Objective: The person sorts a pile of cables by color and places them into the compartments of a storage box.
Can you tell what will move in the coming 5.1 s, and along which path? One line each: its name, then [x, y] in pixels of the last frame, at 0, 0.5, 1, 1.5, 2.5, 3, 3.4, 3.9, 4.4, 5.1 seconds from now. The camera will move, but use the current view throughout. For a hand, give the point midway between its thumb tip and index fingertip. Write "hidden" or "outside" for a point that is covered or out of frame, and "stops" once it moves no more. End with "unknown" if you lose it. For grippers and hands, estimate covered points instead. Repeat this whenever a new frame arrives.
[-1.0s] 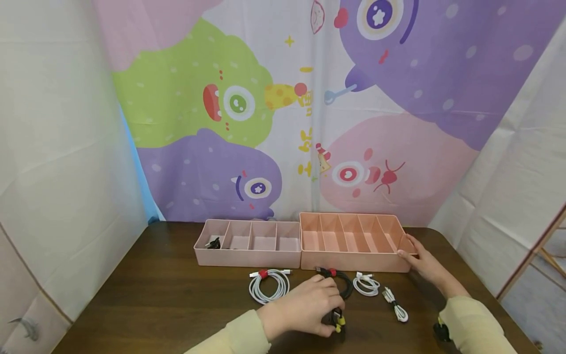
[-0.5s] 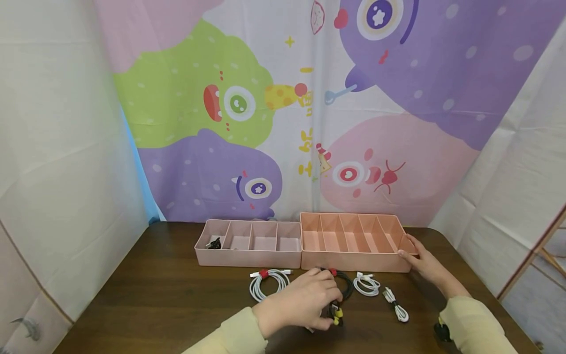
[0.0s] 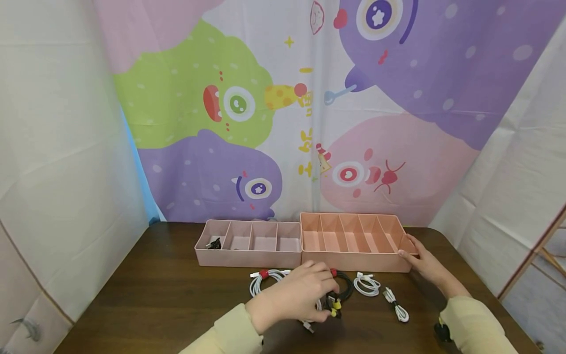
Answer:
black coiled cable with yellow tie: [333, 306] [327, 296] [317, 283] [306, 271] [289, 243] [280, 234] [273, 232] [267, 231] [263, 236] [264, 242]
left hand: [328, 296] [321, 287] [310, 276] [303, 265] [285, 239] [274, 230] [268, 229] [263, 228] [260, 232] [261, 239]

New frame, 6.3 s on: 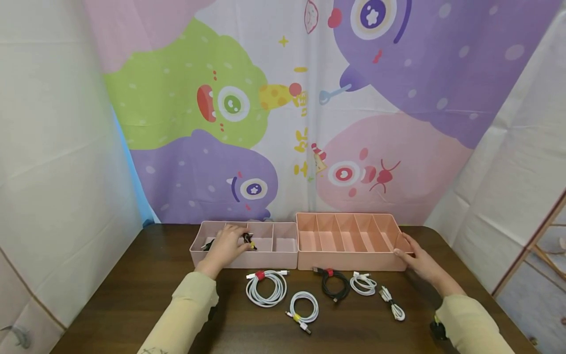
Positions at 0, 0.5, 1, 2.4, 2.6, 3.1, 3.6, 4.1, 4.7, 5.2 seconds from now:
left hand: [249, 235] [250, 234] [254, 231] [270, 230] [273, 231] [286, 234] [297, 240] [308, 249] [315, 253] [320, 257]

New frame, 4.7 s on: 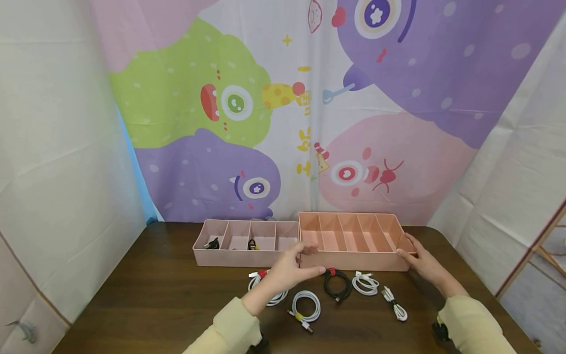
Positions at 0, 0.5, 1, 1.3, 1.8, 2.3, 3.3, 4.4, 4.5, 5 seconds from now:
black coiled cable with red tie: [337, 284] [337, 284] [337, 284] [337, 284] [337, 284] [335, 283] [336, 284] [338, 292] [338, 293] [334, 297]
left hand: [317, 252] [322, 257] [325, 264] [327, 268] [328, 272] [323, 274] [314, 281] [324, 277] stops

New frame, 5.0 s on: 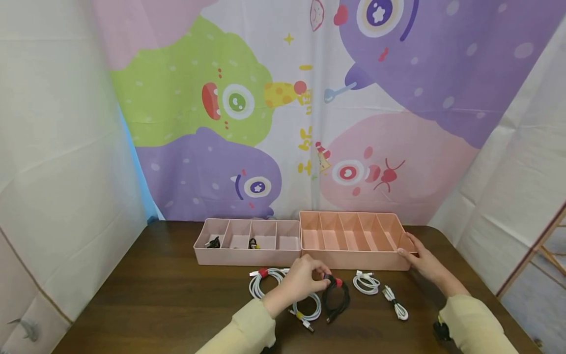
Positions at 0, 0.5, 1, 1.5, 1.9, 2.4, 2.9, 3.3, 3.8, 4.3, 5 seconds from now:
black coiled cable with red tie: [335, 296] [329, 293] [324, 287] [320, 278] [316, 270] [313, 258] [306, 245] [298, 236] [290, 232] [287, 234] [289, 239]
left hand: [325, 274] [326, 272] [324, 267] [317, 259] [313, 252] [308, 242] [301, 230] [294, 221] [287, 217] [284, 220] [286, 228]

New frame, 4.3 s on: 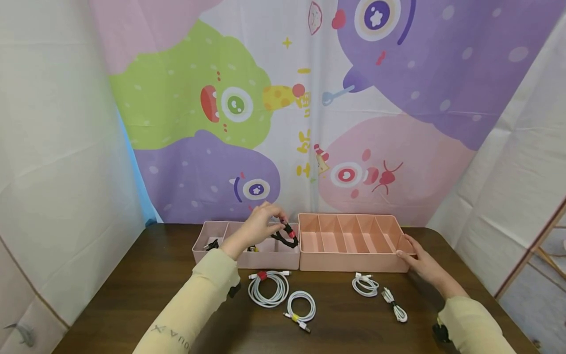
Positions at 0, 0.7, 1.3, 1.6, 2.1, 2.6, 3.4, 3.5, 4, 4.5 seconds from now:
left hand: [283, 222] [285, 230] [284, 235] [284, 233] [283, 228] [276, 221] [258, 216] [255, 215] [243, 219] [228, 225]

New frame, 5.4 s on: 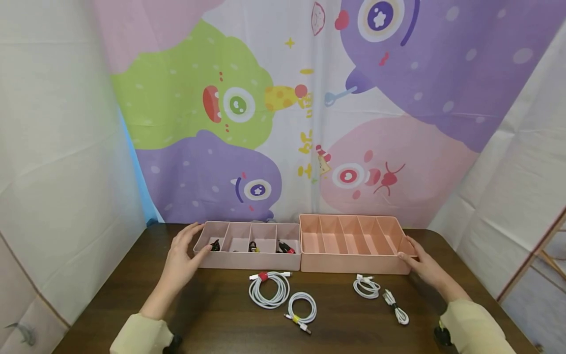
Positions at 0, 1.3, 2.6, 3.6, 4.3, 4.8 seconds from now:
right hand: [394, 242] [394, 242] [395, 241] [400, 240] [399, 251] [400, 269]

